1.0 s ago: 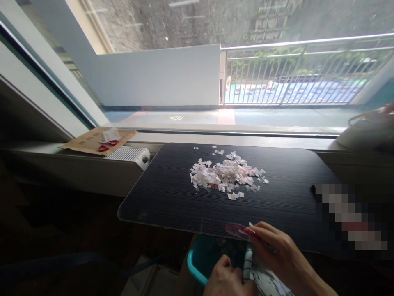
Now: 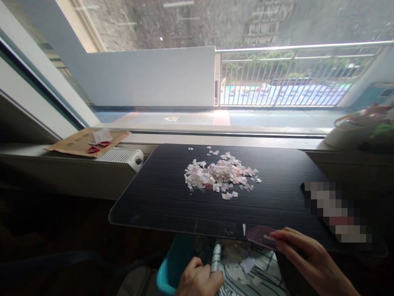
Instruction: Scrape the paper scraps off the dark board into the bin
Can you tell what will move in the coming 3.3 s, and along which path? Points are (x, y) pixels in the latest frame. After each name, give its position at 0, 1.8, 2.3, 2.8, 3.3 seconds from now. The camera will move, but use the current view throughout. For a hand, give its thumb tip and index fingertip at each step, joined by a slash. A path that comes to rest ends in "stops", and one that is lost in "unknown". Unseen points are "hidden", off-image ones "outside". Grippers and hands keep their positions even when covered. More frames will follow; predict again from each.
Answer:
pink transparent protractor: (262, 237) (241, 199) (250, 214) (254, 226) (239, 206)
white paper scrap: (225, 196) (226, 208) stops
white paper scrap: (228, 196) (231, 207) (237, 219) (245, 238) hidden
right hand: (275, 240)/(267, 237) (251, 205)/(245, 204) (259, 214)/(253, 216) (266, 226)/(261, 230) (250, 209)/(242, 209)

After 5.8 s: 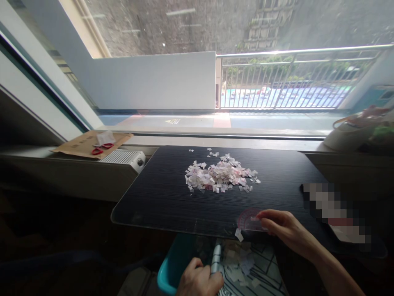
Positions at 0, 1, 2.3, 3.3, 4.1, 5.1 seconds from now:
pink transparent protractor: (251, 221) (253, 220) (249, 216) (254, 217) (253, 214) (260, 230)
teal plastic bin: (185, 261) (188, 261) (190, 261) (192, 261) (192, 260) (193, 264)
bin with checked cloth lining: (246, 268) (250, 270) (253, 270) (254, 269) (255, 268) (258, 273)
white paper scrap: hidden (241, 228) (242, 228) (242, 228) (242, 228) (245, 235)
white paper scrap: hidden hidden (243, 217) (237, 219) (237, 219) (249, 231)
left hand: (222, 283)/(214, 290) (225, 284)/(218, 290) (232, 291)/(220, 290) (230, 288)/(221, 292) outside/(220, 291) (225, 290)/(222, 294)
right hand: (261, 219)/(255, 221) (265, 222)/(259, 224) (262, 218)/(256, 219) (265, 219)/(260, 219) (262, 217)/(256, 218) (271, 229)/(265, 232)

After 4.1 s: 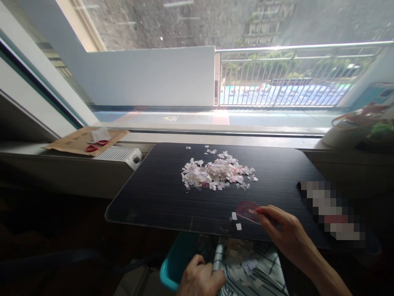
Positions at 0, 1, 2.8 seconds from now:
pink transparent protractor: (249, 212) (256, 227) (255, 260)
teal plastic bin: (187, 258) (188, 262) (187, 275)
bin with checked cloth lining: (250, 266) (253, 270) (246, 288)
white paper scrap: (234, 216) (245, 228) hidden
left hand: outside/(216, 288) (220, 288)/(218, 290) outside
right hand: (258, 215)/(252, 216) (267, 227)/(260, 229) (265, 268)/(259, 267)

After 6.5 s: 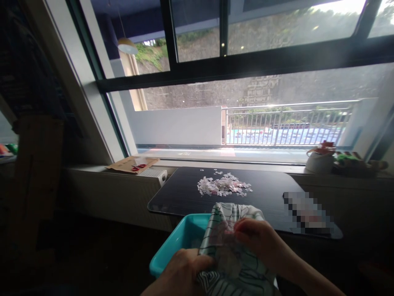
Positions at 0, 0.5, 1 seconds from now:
pink transparent protractor: (227, 237) (241, 246) (256, 244)
teal plastic bin: hidden (189, 244) (197, 248)
bin with checked cloth lining: hidden (242, 256) (253, 265)
right hand: (234, 232)/(236, 240) (250, 243)/(250, 250) (260, 241)/(261, 251)

